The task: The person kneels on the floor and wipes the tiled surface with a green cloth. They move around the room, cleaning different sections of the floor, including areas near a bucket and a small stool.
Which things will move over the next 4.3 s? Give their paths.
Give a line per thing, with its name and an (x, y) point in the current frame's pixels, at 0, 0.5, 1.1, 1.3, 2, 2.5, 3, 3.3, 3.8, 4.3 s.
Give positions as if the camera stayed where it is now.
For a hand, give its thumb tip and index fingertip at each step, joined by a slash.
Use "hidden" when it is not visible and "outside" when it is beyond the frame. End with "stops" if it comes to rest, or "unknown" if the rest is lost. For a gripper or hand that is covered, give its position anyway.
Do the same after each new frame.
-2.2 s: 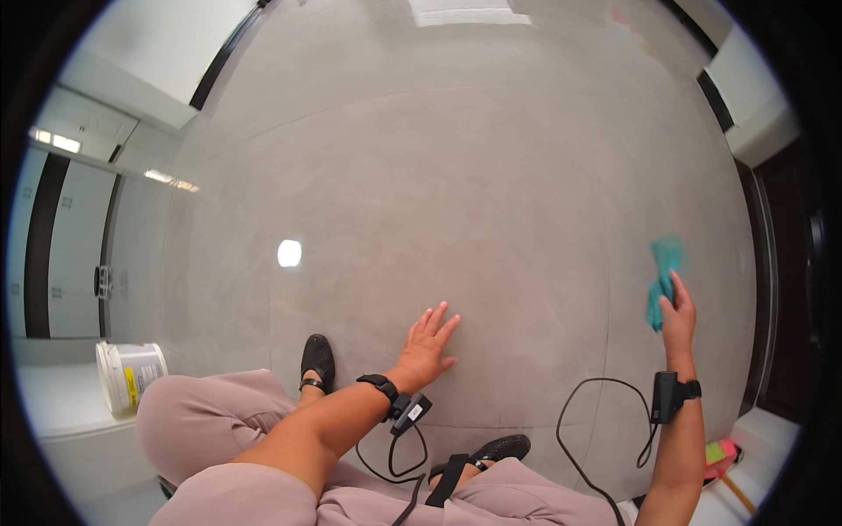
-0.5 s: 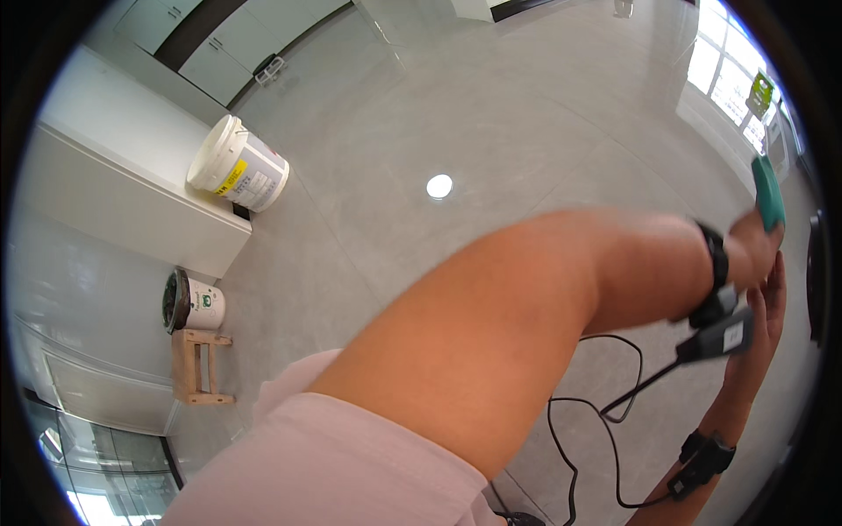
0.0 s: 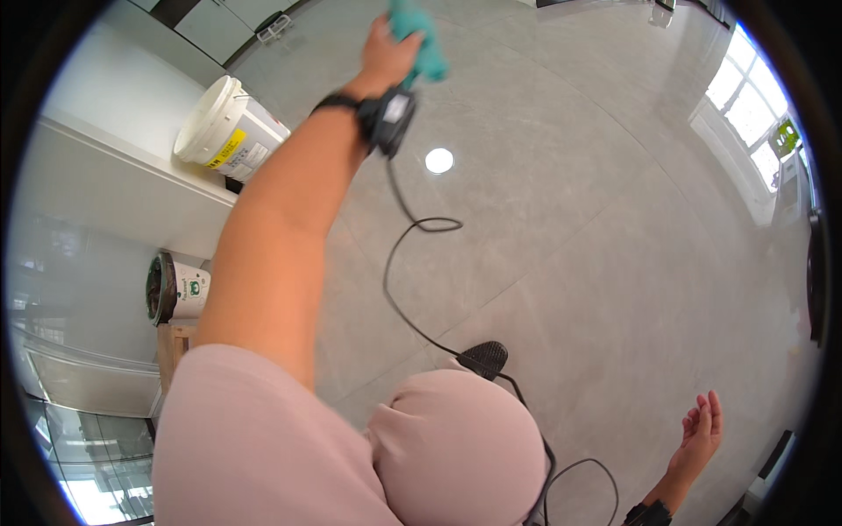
teal green cloth: (418, 37) (330, 252) (620, 308) (575, 236) (572, 291) (372, 190) (610, 225) (606, 309) (532, 293) (691, 412)
left hand: (418, 41)/(391, 20) (349, 249)/(335, 248) (606, 309)/(620, 311) (547, 249)/(560, 244) (554, 309)/(570, 300) (379, 177)/(376, 181) (589, 229)/(606, 228) (604, 305)/(613, 295) (520, 254)/(526, 229) (531, 259)/(553, 240)
right hand: (708, 405)/(712, 390) (667, 382)/(667, 370) (649, 382)/(649, 371) (634, 376)/(633, 365) (612, 355)/(608, 345) (610, 392)/(609, 383) (601, 392)/(599, 382) (599, 356)/(613, 351) (529, 335)/(518, 304) (695, 402)/(700, 406)

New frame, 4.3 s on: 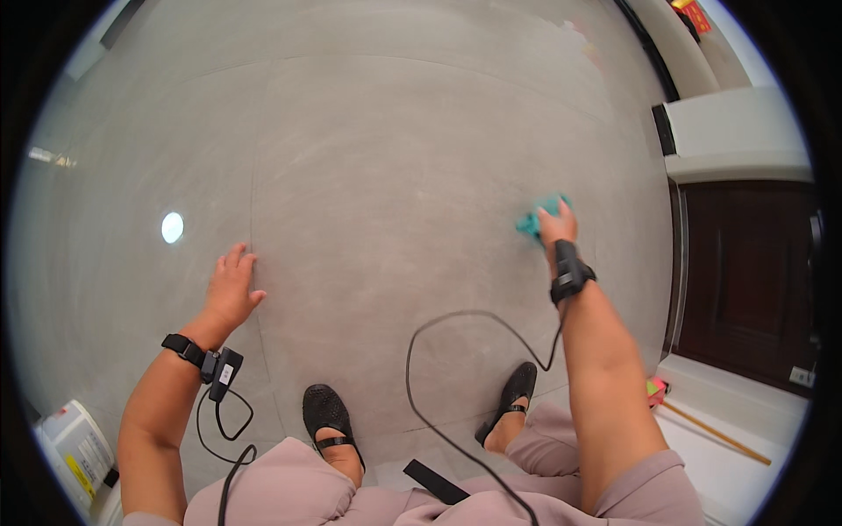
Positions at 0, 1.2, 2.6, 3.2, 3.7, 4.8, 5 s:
teal green cloth: (542, 216) (351, 207) (607, 261) (553, 296) (641, 314) (528, 195) (528, 204)
left hand: (257, 293)/(254, 256) (360, 311)/(329, 239) (485, 290)/(482, 268) (567, 265)/(565, 253) (610, 150)/(617, 148) (492, 152)/(485, 150) (488, 151)/(481, 153)
right hand: (536, 207)/(545, 200) (385, 237)/(367, 232) (596, 281)/(597, 269) (561, 319)/(556, 307) (639, 323)/(643, 311) (532, 240)/(525, 208) (542, 247)/(536, 214)

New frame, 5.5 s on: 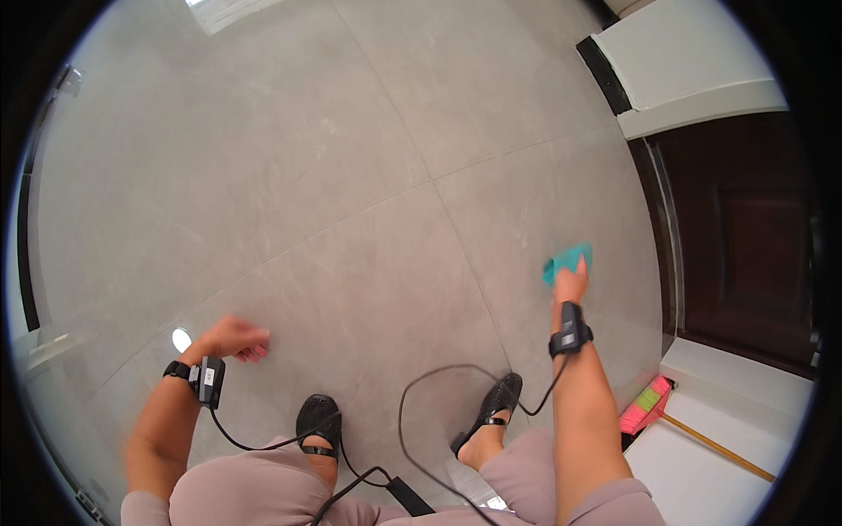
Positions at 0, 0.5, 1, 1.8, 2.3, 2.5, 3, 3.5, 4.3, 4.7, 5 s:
teal green cloth: (567, 264) (273, 216) (532, 158) (281, 180) (214, 209) (456, 109) (373, 206) (605, 288) (561, 469) (638, 295) (665, 291)
left hand: (265, 334)/(261, 346) (258, 333)/(253, 347) (263, 360)/(260, 373) (269, 351)/(263, 367) (268, 355)/(264, 370) (265, 358)/(260, 375) (240, 357)/(235, 373) (280, 299)/(279, 294) (557, 322)/(548, 311) (593, 337)/(586, 329) (618, 335)/(608, 312)
right hand: (564, 263)/(583, 246) (319, 247)/(303, 234) (508, 195)/(501, 171) (337, 236)/(305, 216) (256, 208)/(243, 205) (466, 138)/(464, 128) (400, 252)/(392, 226) (614, 269)/(612, 253) (575, 436)/(571, 429) (615, 312)/(621, 298) (652, 320)/(660, 305)

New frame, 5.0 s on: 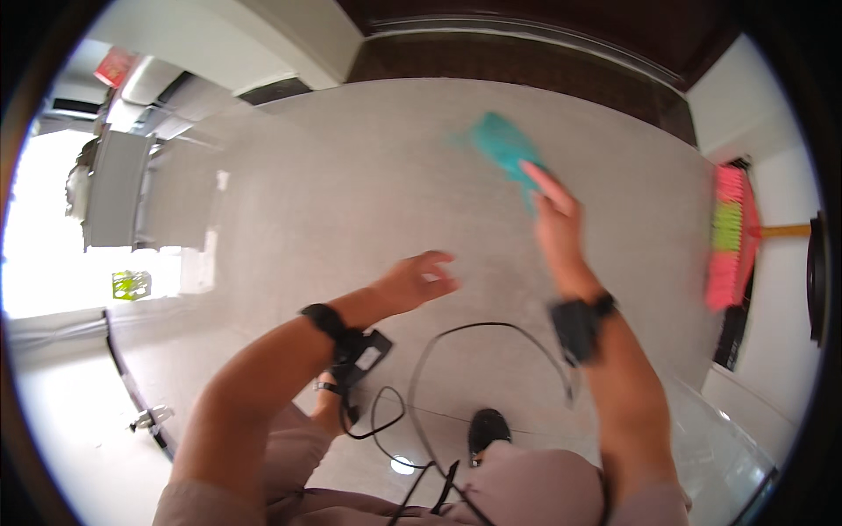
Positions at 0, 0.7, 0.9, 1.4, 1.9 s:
teal green cloth: (508, 149) (532, 328) (432, 161) (429, 338) (476, 239)
left hand: (455, 285)/(450, 260) (500, 346)/(524, 353) (427, 190)/(447, 172) (397, 333)/(425, 349) (431, 253)/(466, 251)
right hand: (537, 195)/(526, 167) (628, 393)/(626, 380) (612, 389)/(607, 377) (617, 409)/(608, 396) (585, 404)/(576, 393)

